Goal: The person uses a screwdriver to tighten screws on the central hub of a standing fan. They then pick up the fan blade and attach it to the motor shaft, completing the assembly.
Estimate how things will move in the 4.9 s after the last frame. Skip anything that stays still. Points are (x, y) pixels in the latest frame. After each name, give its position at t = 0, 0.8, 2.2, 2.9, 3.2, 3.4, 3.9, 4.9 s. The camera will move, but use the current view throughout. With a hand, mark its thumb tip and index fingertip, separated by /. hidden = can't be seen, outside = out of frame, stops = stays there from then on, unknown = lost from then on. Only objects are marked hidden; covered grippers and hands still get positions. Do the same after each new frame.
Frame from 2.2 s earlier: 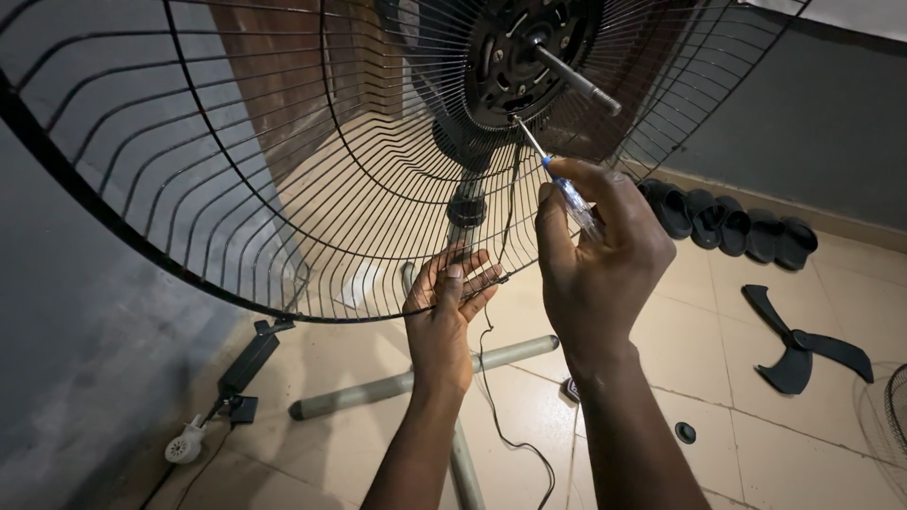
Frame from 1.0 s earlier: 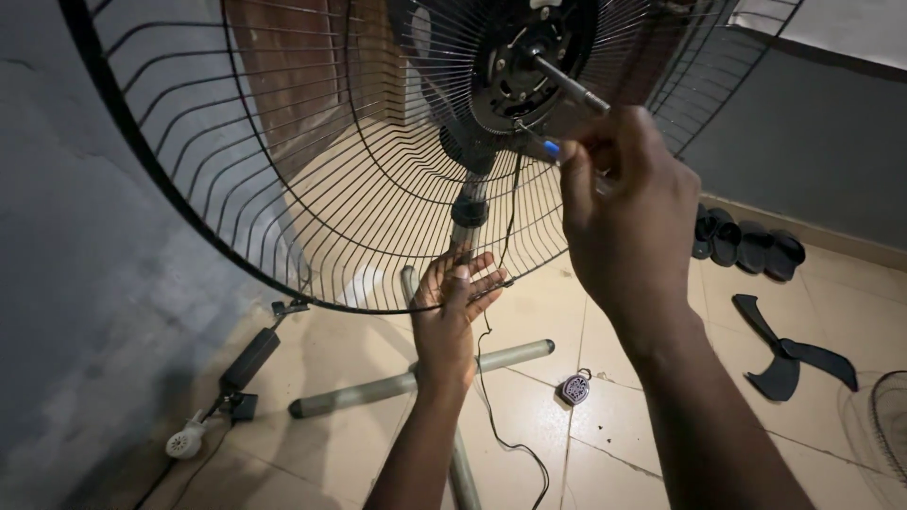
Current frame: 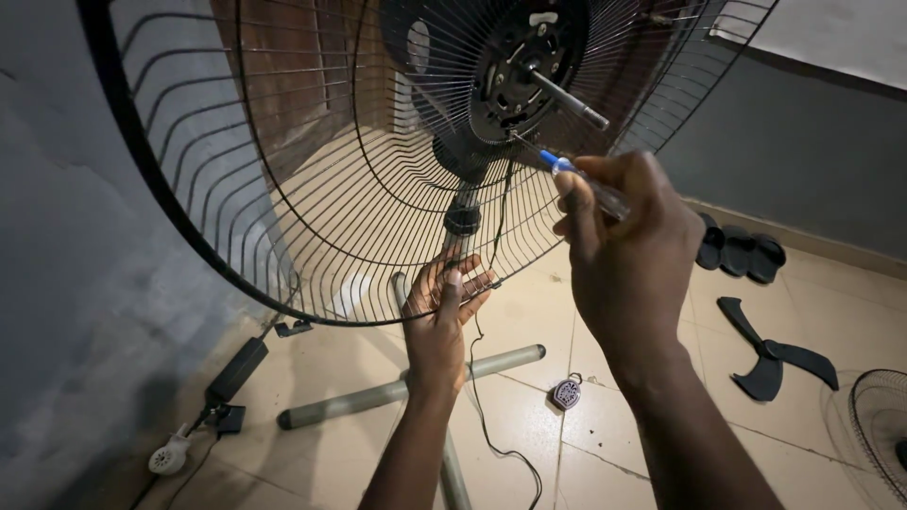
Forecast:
screwdriver with blue and clear handle: (564, 169) (564, 165) (562, 165) (558, 172) (578, 184) (665, 234) (726, 437) (609, 440)
left hand: (455, 273)/(461, 254) (454, 271)/(463, 255) (456, 272)/(464, 255) (463, 274)/(467, 259) (460, 273)/(464, 258) (458, 270)/(462, 257) (548, 348)/(535, 340) (642, 479)/(623, 483)
right hand: (564, 176)/(584, 182) (564, 164)/(599, 183) (566, 165)/(582, 178) (561, 168)/(570, 178) (578, 197)/(588, 190) (680, 239)/(688, 231) (713, 434)/(712, 431) (610, 447)/(611, 443)

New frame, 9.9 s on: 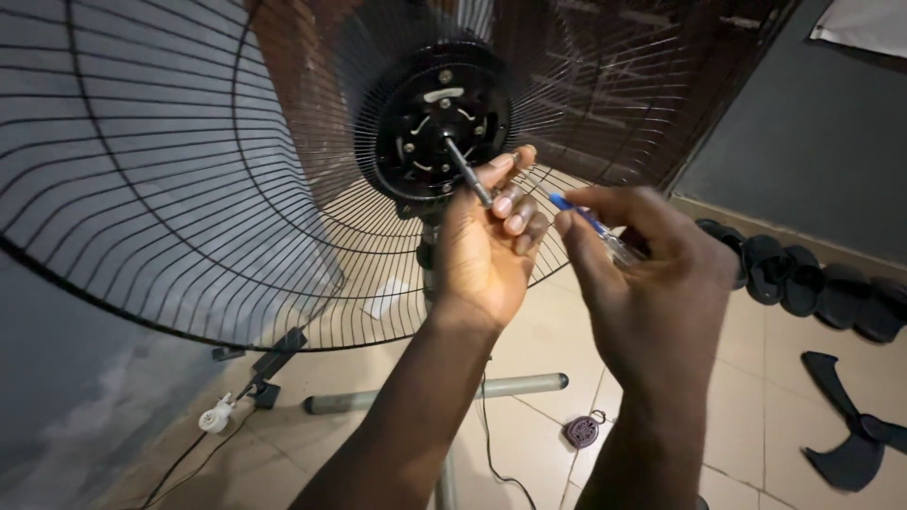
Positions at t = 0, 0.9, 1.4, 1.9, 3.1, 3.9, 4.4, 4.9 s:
screwdriver with blue and clear handle: (581, 217) (581, 223) (589, 232) hidden (584, 218) (529, 191) (522, 181) (529, 181)
small metal screw: (516, 160) (518, 167) (527, 168) (535, 168) (525, 159) (495, 128) stops
left hand: (497, 162)/(522, 159) (500, 170)/(519, 169) (508, 163)/(525, 165) (521, 162)/(537, 165) (509, 153)/(525, 160) (479, 137)/(514, 125) (480, 134)/(510, 124) (472, 135)/(502, 125)
right hand: (566, 216)/(576, 193) (560, 223)/(571, 199) (563, 230)/(568, 198) (564, 229)/(570, 197) (560, 215)/(568, 183) (519, 198)/(522, 168) stops

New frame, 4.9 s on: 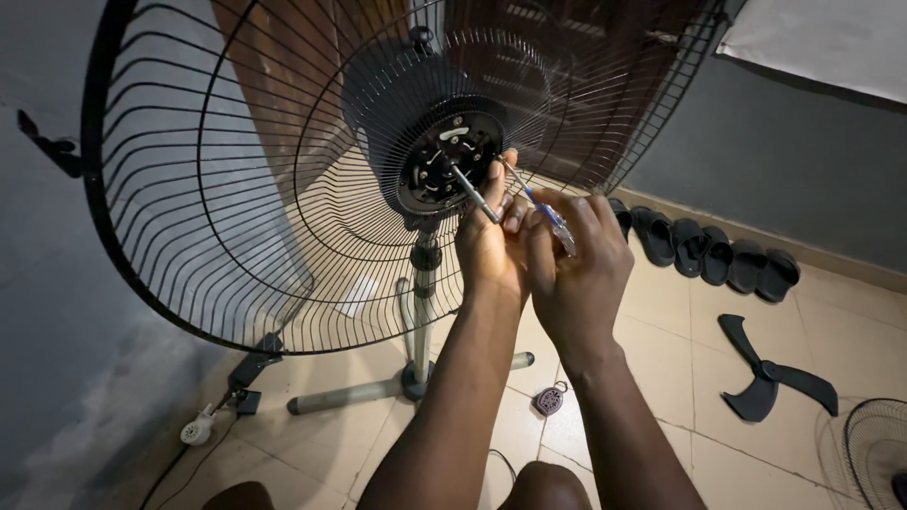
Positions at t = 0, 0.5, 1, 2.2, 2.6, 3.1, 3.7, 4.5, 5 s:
left hand: (489, 167)/(509, 158) (492, 166)/(508, 158) (493, 170)/(509, 159) (492, 177)/(505, 168) (491, 178)/(505, 174) (502, 180)/(519, 175) stops
right hand: (539, 218)/(538, 197) (541, 214)/(538, 190) (539, 216)/(537, 189) (535, 202)/(539, 187) (542, 200)/(554, 196) (560, 214)/(572, 209) (552, 225)/(563, 212) (553, 230)/(562, 210) (564, 208)/(581, 197)

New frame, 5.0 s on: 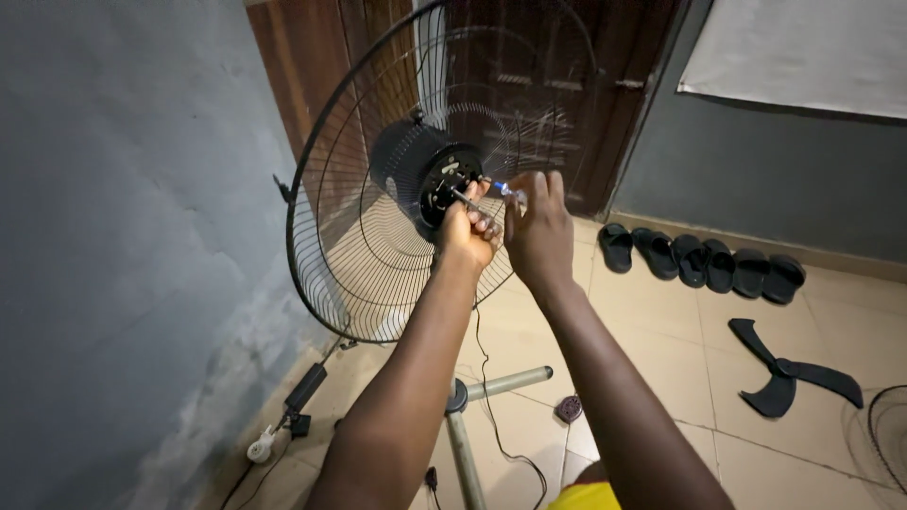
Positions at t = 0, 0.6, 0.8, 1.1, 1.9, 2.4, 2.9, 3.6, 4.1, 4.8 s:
screwdriver with blue and clear handle: (505, 190) (515, 192) (513, 193) (510, 189) (512, 195) (510, 197) (516, 251) (540, 278) (540, 286) (484, 268)
small metal screw: hidden hidden hidden hidden hidden hidden hidden (495, 243) (506, 260) (470, 226)
left hand: (471, 185)/(483, 186) (468, 186)/(484, 182) (469, 188)/(486, 182) (471, 188)/(488, 183) (469, 191)/(487, 187) (469, 198)/(490, 190) (470, 239)/(477, 225) (478, 237)/(492, 247) (497, 251)/(497, 257) (465, 225)/(476, 230)
right hand: (510, 196)/(520, 187) (514, 189)/(528, 185) (518, 186)/(529, 199) (516, 187)/(530, 184) (517, 191)/(527, 185) (516, 195)/(527, 186) (533, 250)/(537, 251) (543, 280)/(547, 285) (541, 286)/(549, 287) (498, 270)/(487, 272)

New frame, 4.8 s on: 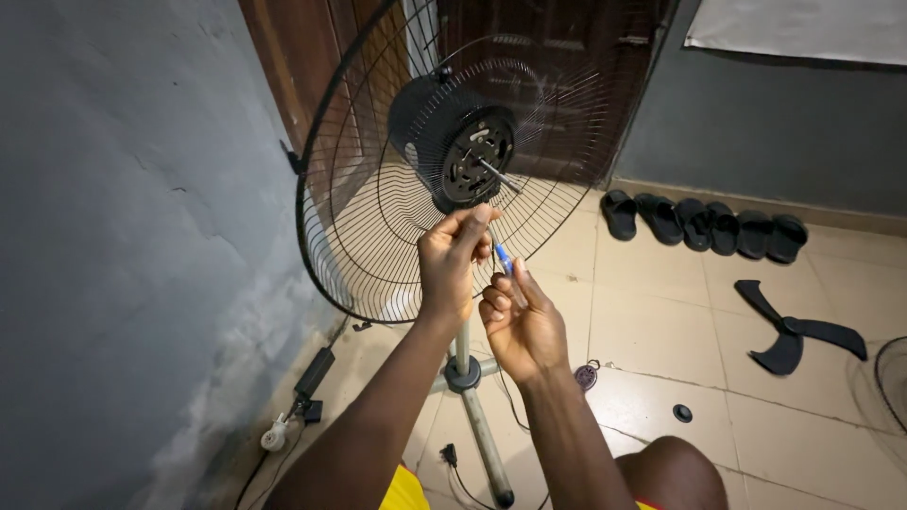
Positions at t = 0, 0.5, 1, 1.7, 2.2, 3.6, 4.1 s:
screwdriver with blue and clear handle: (506, 262) (490, 239) (477, 233) (470, 231) (466, 228) (480, 223) (476, 217)
small metal screw: (489, 214) (463, 201) (445, 195) (438, 197) (435, 199) (453, 190) (449, 188)
left hand: (484, 213)/(496, 217) (455, 206)/(477, 195) (435, 199)/(460, 183) (431, 206)/(450, 186) (430, 209)/(447, 187) (405, 311)/(407, 291) (404, 310)/(408, 290)
right hand: (523, 265)/(509, 267) (505, 250)/(501, 248) (481, 244)/(487, 235) (469, 241)/(478, 233) (466, 237)/(478, 232) (477, 236)/(487, 221) (475, 221)/(489, 207)

